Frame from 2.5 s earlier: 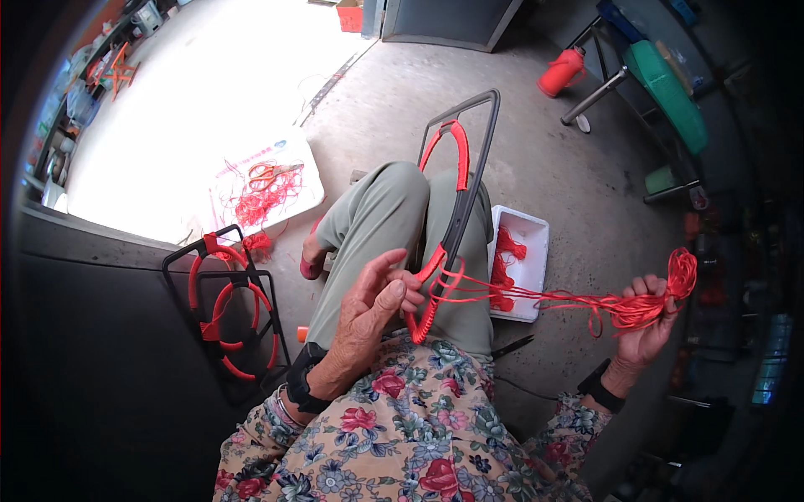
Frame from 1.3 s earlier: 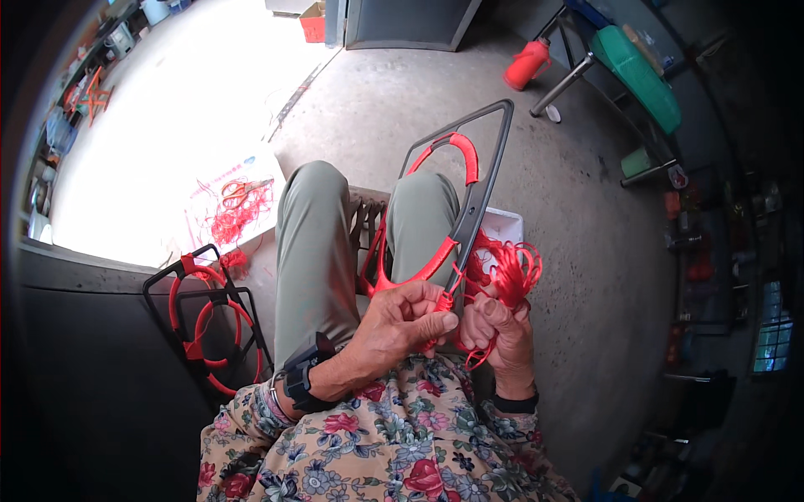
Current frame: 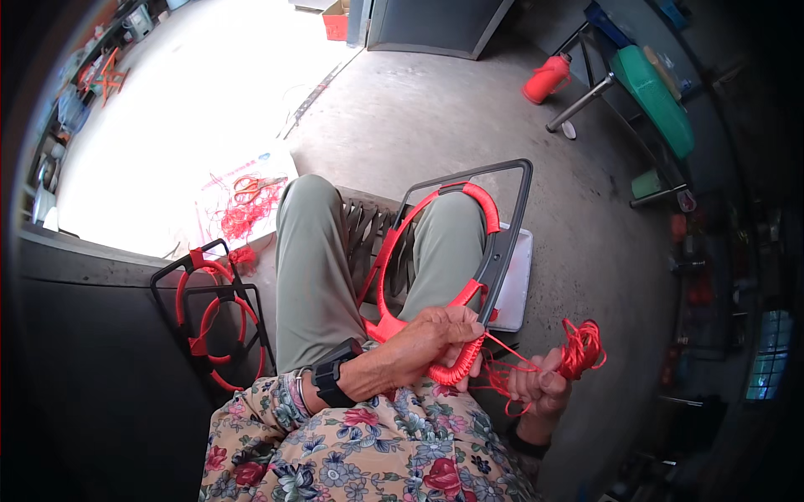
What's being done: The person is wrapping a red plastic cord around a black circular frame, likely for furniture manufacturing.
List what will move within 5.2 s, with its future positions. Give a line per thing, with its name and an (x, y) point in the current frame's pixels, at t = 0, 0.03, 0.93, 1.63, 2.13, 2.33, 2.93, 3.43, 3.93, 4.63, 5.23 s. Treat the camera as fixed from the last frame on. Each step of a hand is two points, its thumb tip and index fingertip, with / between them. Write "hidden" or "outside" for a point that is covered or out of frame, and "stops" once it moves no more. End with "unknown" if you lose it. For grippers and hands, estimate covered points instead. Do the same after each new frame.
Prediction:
black frame with ring, partly wrapped in red cord: (484, 267) (484, 267) (488, 265) (489, 266) (482, 258) (484, 261) (485, 270) (480, 282) (480, 278) (487, 271) (501, 272)
bundle of red plastic cord: (572, 355) (574, 357) (586, 347) (587, 347) (581, 343) (576, 346) (555, 337) (512, 277) (512, 271) (551, 297) (480, 277)
left hand: (482, 323)/(479, 337) (481, 324)/(479, 338) (495, 335)/(483, 347) (492, 328)/(486, 346) (469, 320)/(478, 335) (467, 319)/(483, 334) (466, 331)/(474, 349) (479, 336)/(482, 358) (477, 339)/(476, 362) (467, 342)/(465, 355) (428, 259)/(428, 247)
right hand: (542, 376)/(544, 382) (543, 378)/(544, 383) (560, 369)/(559, 374) (563, 368)/(562, 372) (549, 363)/(551, 367) (547, 364)/(547, 376) (537, 354)/(528, 351) (487, 293)/(491, 287) (494, 289)/(496, 286) (534, 312)/(523, 308) (500, 280)/(496, 252)

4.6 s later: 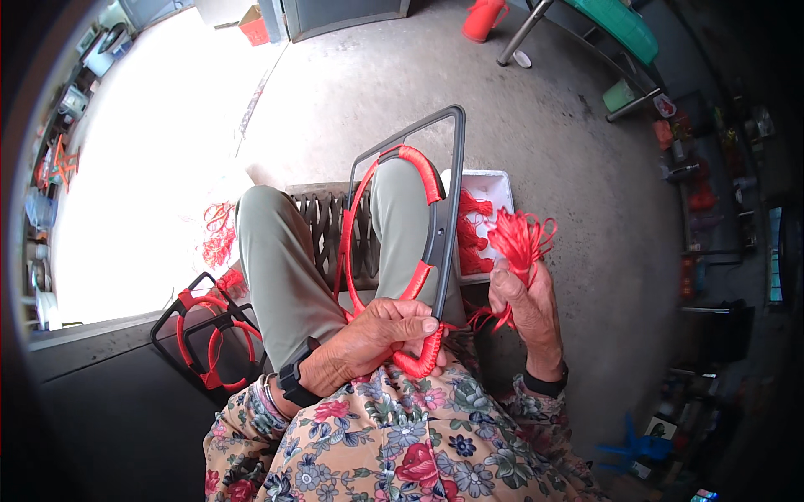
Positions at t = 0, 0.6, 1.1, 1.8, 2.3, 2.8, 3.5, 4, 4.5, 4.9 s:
black frame with ring, partly wrapped in red cord: (435, 238) (448, 237) (466, 240) (460, 235) (460, 234) (448, 225) (434, 225) (441, 235) (448, 247) (449, 247)
bundle of red plastic cord: (519, 248) (425, 249) (451, 243) (439, 251) (441, 269) (500, 268) (577, 281) (510, 312) (525, 357) (497, 382)
left hand: (431, 322)/(436, 335) (360, 247)/(361, 234) (448, 268)/(434, 241) (432, 304)/(443, 293) (432, 312)/(435, 314) (438, 296)/(444, 307) (429, 304)/(420, 318) (434, 309)/(432, 321) (425, 321)/(437, 316) (428, 317)/(440, 330)
right hand: (500, 271)/(491, 267) (450, 246)/(433, 217) (465, 245)/(465, 210) (469, 299)/(469, 280) (458, 293)/(457, 272) (525, 270)/(510, 233) (572, 276)/(577, 275) (478, 318)/(487, 304) (484, 376)/(521, 373) (466, 412)/(456, 383)

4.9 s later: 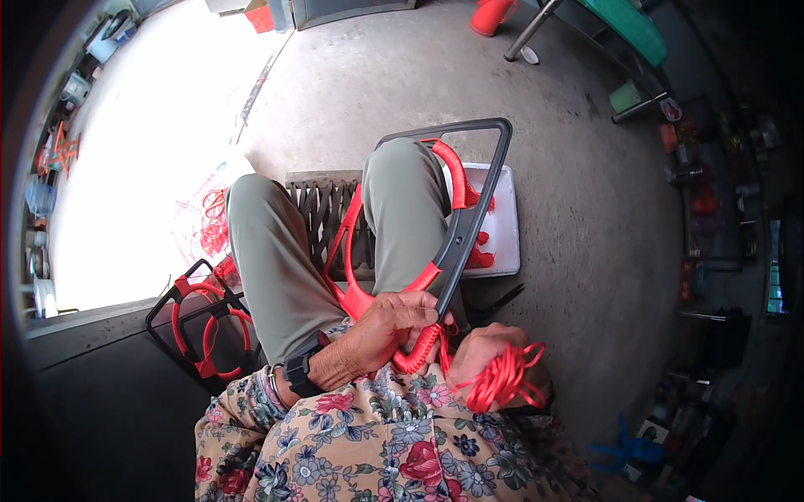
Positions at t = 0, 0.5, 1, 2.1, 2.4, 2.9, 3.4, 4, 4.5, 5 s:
black frame with ring, partly wrapped in red cord: (456, 238) (475, 248) (498, 245) (439, 210) (434, 200) (433, 192) (443, 205) (450, 228) (457, 225) (453, 232)
bundle of red plastic cord: (502, 378) (506, 333) (562, 311) (425, 307) (393, 269) (384, 249) (389, 257) (404, 268) (405, 264) (431, 294)
left hand: (433, 309)/(444, 323) (452, 336)/(458, 325) (490, 340)/(488, 326) (383, 261)/(379, 261) (378, 270)/(369, 263) (379, 265)/(369, 267) (386, 271)/(378, 269) (413, 299)/(401, 296) (382, 278)/(374, 269) (371, 235)/(361, 232)
right hand: (470, 408)/(460, 378) (496, 368)/(478, 329) (564, 345)/(533, 306) (416, 322)/(406, 288) (400, 285)/(387, 264) (400, 295)/(405, 258) (406, 277)/(420, 265) (416, 292)/(415, 268) (417, 290)/(418, 273) (455, 311)/(449, 282)

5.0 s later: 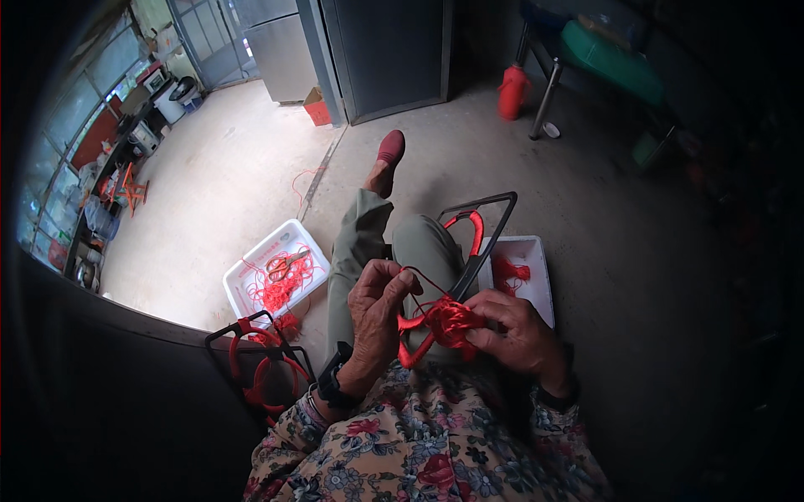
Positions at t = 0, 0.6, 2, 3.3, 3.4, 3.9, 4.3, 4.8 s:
black frame with ring, partly wrapped in red cord: (467, 272) (470, 277) (472, 286) (470, 284) (470, 284) (477, 284) (473, 284) (479, 292)
bundle of red plastic cord: (452, 323) (622, 289) (520, 383) (449, 314) (451, 317) (455, 313) (468, 330) (482, 340)
left hand: (406, 275)/(399, 274) (431, 309)/(438, 310) (440, 343)/(452, 344) (416, 323)/(417, 319) (417, 328)/(418, 323) (432, 354)/(451, 343) (434, 346)/(441, 345) (450, 354)/(451, 356)
right hand: (471, 334)/(468, 315) (659, 247)/(639, 267) (500, 394)/(498, 390) (481, 331)/(482, 319) (478, 338)/(479, 331) (463, 356)/(455, 341) (485, 343)/(477, 328) (494, 341)/(490, 327)

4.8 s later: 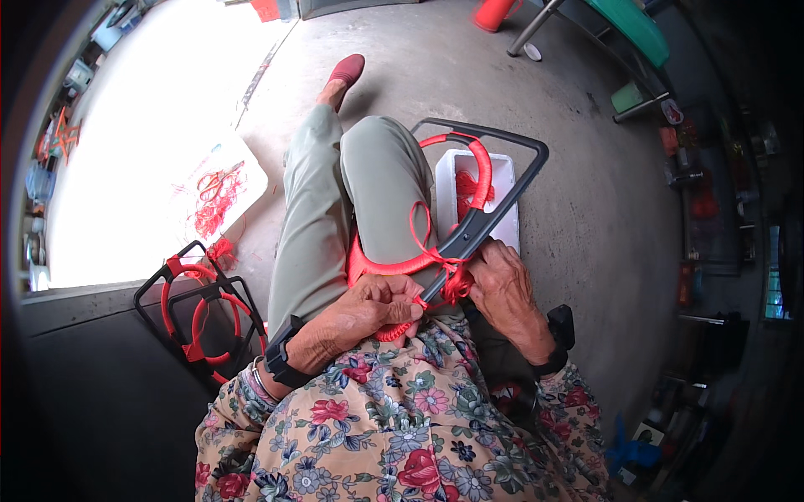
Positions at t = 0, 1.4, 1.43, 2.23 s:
black frame with ring, partly wrapped in red cord: (466, 228) (453, 218) stops
bundle of red plastic cord: (457, 281) (459, 361) (453, 363) (476, 326)
left hand: (424, 305)/(424, 305) (422, 315)/(431, 293) (423, 316)/(432, 292) (407, 297)/(414, 286)
right hand: (471, 283)/(468, 267) (446, 361)/(452, 343) (438, 378)/(445, 354) (450, 372)/(438, 304)

